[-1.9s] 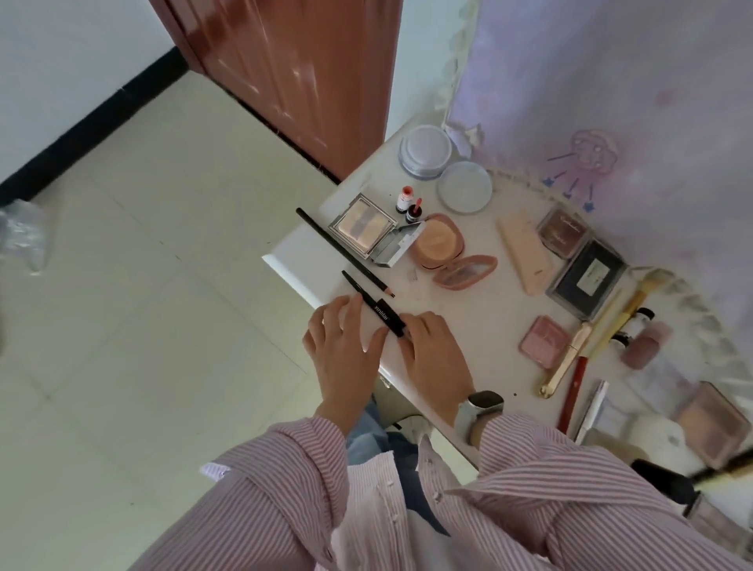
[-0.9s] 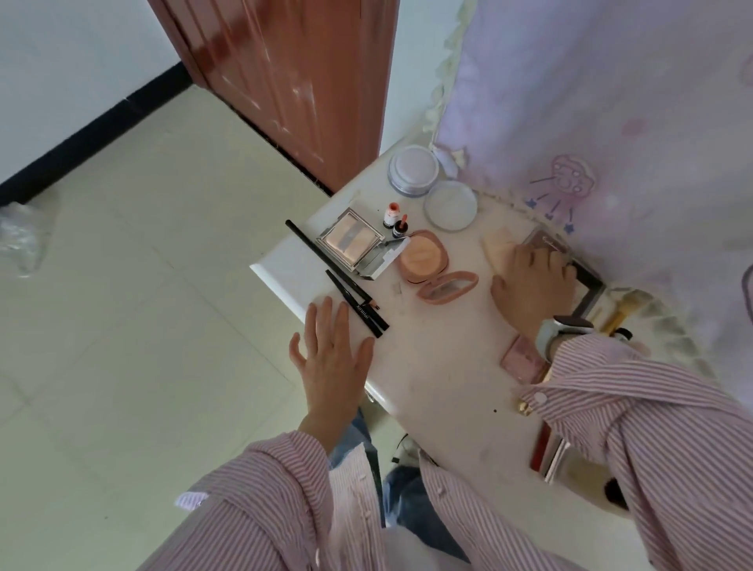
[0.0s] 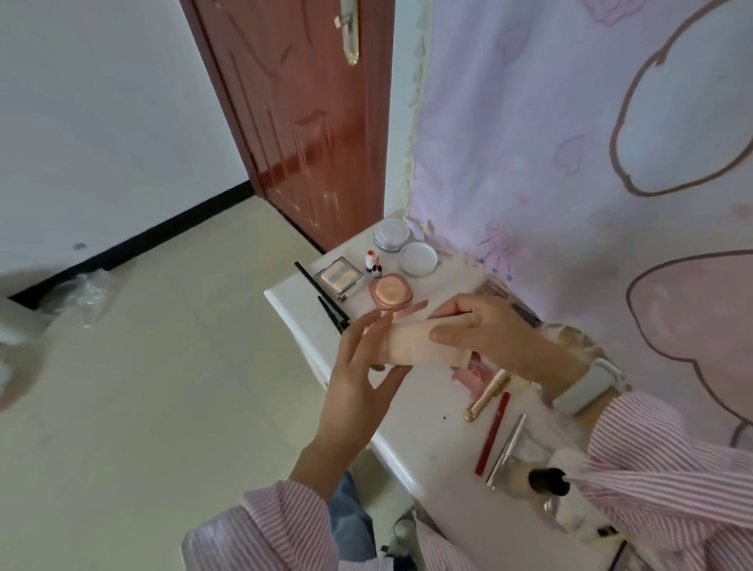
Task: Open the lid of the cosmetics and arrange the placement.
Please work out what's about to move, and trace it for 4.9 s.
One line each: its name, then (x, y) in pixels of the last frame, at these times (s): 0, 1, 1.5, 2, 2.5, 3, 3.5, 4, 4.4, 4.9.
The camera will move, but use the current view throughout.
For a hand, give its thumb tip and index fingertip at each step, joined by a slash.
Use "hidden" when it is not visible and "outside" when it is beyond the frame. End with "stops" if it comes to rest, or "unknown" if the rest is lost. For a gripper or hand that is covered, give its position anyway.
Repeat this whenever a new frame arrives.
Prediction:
peach cosmetic tube: (426, 343) (353, 407) (374, 405) (417, 365) (406, 351) stops
oval peach and gold tube cap: (379, 347) (325, 434) (343, 425) (362, 372) (376, 354) stops
small four-colour eyeshadow palette: (497, 287) (497, 287) (497, 287) (497, 287) (497, 287) (483, 293) (461, 310) (418, 393) (398, 415) (392, 399)
left hand: (411, 362)/(391, 311) (363, 428)/(354, 405) (361, 400)/(375, 422) (371, 371)/(364, 362) (383, 358)/(366, 348) (403, 386)/(355, 369) (398, 391)/(348, 375) (393, 387)/(401, 381) (382, 399)/(381, 392) (404, 419)/(374, 383)
right hand: (425, 330)/(429, 323) (363, 381)/(362, 388) (401, 396)/(398, 391) (429, 367)/(431, 369) (416, 350)/(420, 349) (483, 308)/(498, 289) (457, 329)/(451, 298) (416, 399)/(405, 372) (418, 381)/(422, 396) (422, 368)/(425, 378)

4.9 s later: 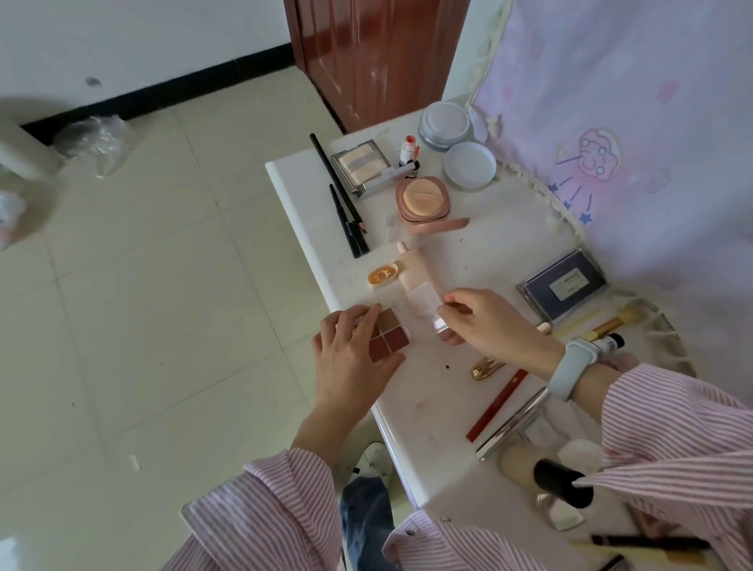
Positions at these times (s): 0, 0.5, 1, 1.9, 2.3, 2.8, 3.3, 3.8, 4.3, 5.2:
black mirrored powder compact: (562, 285) (549, 279) (563, 232) (454, 262) (447, 260) (458, 263) (471, 279) (513, 261) (541, 225) (520, 225)
left hand: (398, 355)/(374, 305) (413, 339)/(381, 293) (452, 273)/(454, 265) (433, 259)/(446, 240) (459, 279)/(401, 213) (467, 259)/(435, 206) (480, 265)/(452, 231) (487, 264)/(472, 225) (525, 260)/(510, 228) (521, 289)/(502, 241)
right hand: (437, 303)/(438, 315) (509, 292)/(535, 240) (492, 279)/(547, 161) (439, 308)/(443, 233) (467, 259)/(445, 259) (453, 278)/(440, 265) (466, 287)/(449, 281) (520, 265)/(523, 270) (579, 195)/(576, 213) (561, 200)/(550, 180)

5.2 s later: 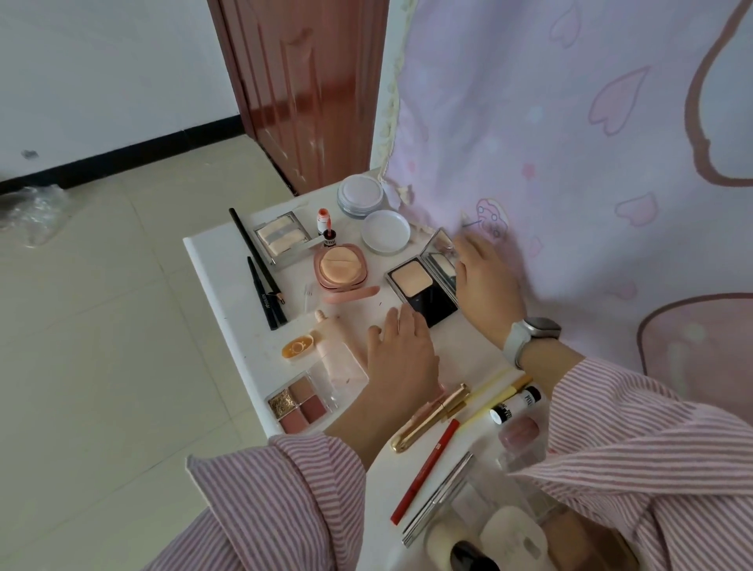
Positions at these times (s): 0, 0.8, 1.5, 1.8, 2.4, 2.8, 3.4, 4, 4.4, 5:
pink blush palette: hidden (412, 387) (365, 424) (359, 404) (382, 406) (408, 367) (393, 340) stops
gold mascara: (431, 418) (431, 418) (431, 418) (431, 418) (431, 418) (431, 418) (431, 418) (423, 431) (399, 427) (399, 437)
left hand: (438, 349)/(418, 302) (360, 472)/(362, 439) (353, 406)/(385, 412) (374, 421)/(363, 376) (396, 428)/(378, 370) (414, 380)/(388, 335) (401, 435)/(390, 397) (408, 445)/(402, 427) (378, 430)/(373, 406) (417, 429)/(391, 396)
right hand: (465, 262)/(454, 244) (398, 398)/(410, 353) (362, 458)/(351, 367) (368, 395)/(357, 402) (394, 395)/(381, 388) (455, 339)/(447, 343) (432, 305)/(429, 311) (439, 399)/(429, 388) (436, 372)/(432, 388) (426, 374)/(422, 381)

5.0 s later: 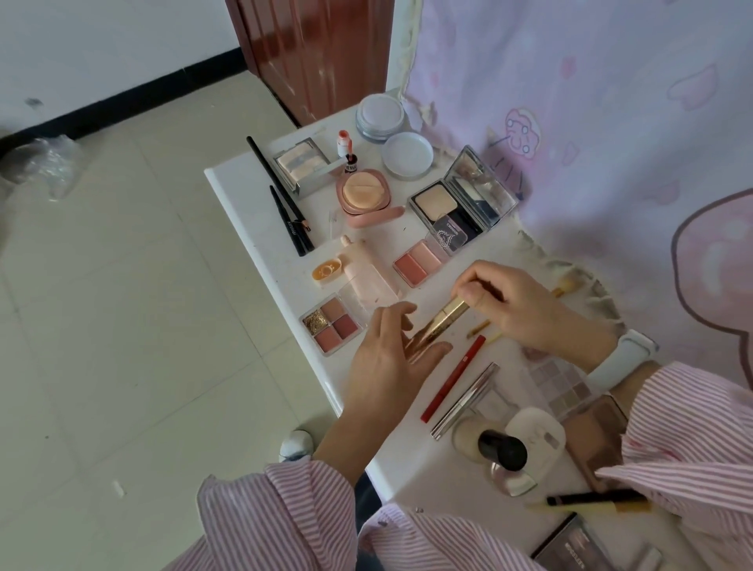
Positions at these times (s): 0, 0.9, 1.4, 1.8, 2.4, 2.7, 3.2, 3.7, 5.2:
gold mascara: (437, 326) (459, 300) (458, 296) (461, 293) (463, 292) (476, 278) (472, 260) stops
thick yellow makeup brush: (560, 290) (560, 290) (560, 290) (560, 290) (560, 290) (560, 290) (560, 290) (503, 332) (518, 327)
thin yellow makeup brush: (478, 328) (478, 328) (478, 328) (478, 328) (478, 328) (478, 328) (478, 328) (490, 320) (542, 307)
left hand: (446, 336)/(420, 310) (448, 313)/(442, 305) (449, 307)/(441, 300) (453, 304)/(444, 298) (452, 305)/(446, 296) (468, 294)/(462, 284) (468, 272)/(462, 259) (463, 277)/(456, 260) (416, 369)/(419, 352)
right hand: (455, 285)/(451, 295) (466, 286)/(461, 289) (460, 267)/(473, 288) (467, 260)/(475, 276) (509, 248)/(494, 247) (529, 215)/(519, 200) (526, 278)/(508, 271) (512, 319)/(496, 308) (529, 299)/(515, 298)

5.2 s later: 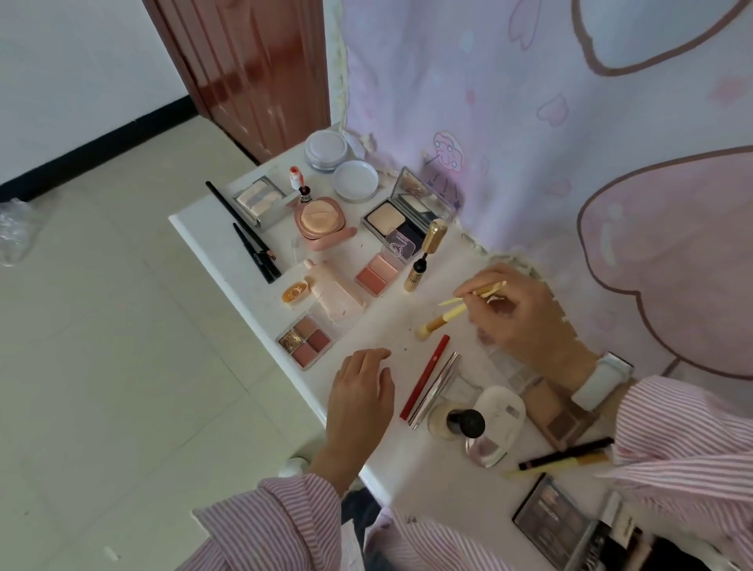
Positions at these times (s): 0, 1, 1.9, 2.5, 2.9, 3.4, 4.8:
thick yellow makeup brush: (453, 313) (424, 357) (410, 338) (410, 320) (402, 328) stops
thin yellow makeup brush: (473, 294) (428, 351) (406, 319) (402, 305) stops
red eyeliner pen: (425, 377) (425, 377) (425, 377) (425, 377) (409, 360) (408, 350) (389, 354)
left hand: (387, 369)/(388, 353) (400, 354)/(400, 341) (393, 353)/(393, 331) (392, 357)/(393, 334) (394, 377)/(389, 363) (389, 363)/(388, 366) (367, 364)/(367, 357)
right hand: (466, 290)/(455, 291) (450, 356)/(454, 350) (434, 362)/(445, 343) (443, 319)/(447, 320) (433, 353)/(428, 345) (417, 339)/(418, 344) (402, 348)/(408, 346)

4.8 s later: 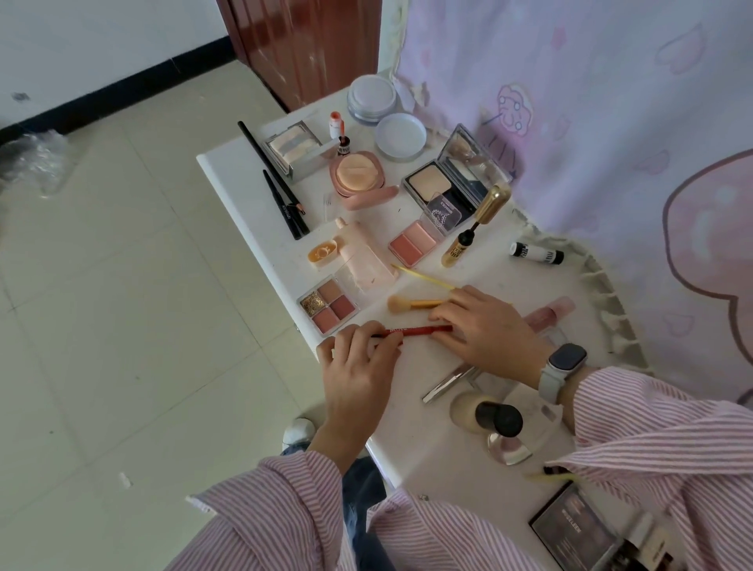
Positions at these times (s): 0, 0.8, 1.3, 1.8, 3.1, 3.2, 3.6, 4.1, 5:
white lip gloss tube: (527, 251) (517, 270) (544, 313) outside outside (474, 544) (376, 415) (363, 363) (367, 350)
black lip gloss applicator cap: (555, 257) (579, 299) (604, 345) outside outside (512, 559) (519, 359) (422, 339) (393, 345)
left hand: (392, 339)/(393, 331) (400, 387)/(408, 370) (393, 389)/(394, 341) outside outside outside/(488, 528) (378, 423)/(382, 416) (376, 364)/(369, 356) (373, 372)/(345, 349)
right hand: (432, 327)/(438, 326) (520, 273)/(515, 255) (545, 329)/(548, 307) outside (507, 535)/(498, 550) (495, 510)/(486, 519) (510, 333)/(497, 339) (422, 343)/(414, 329) (441, 325)/(428, 316)

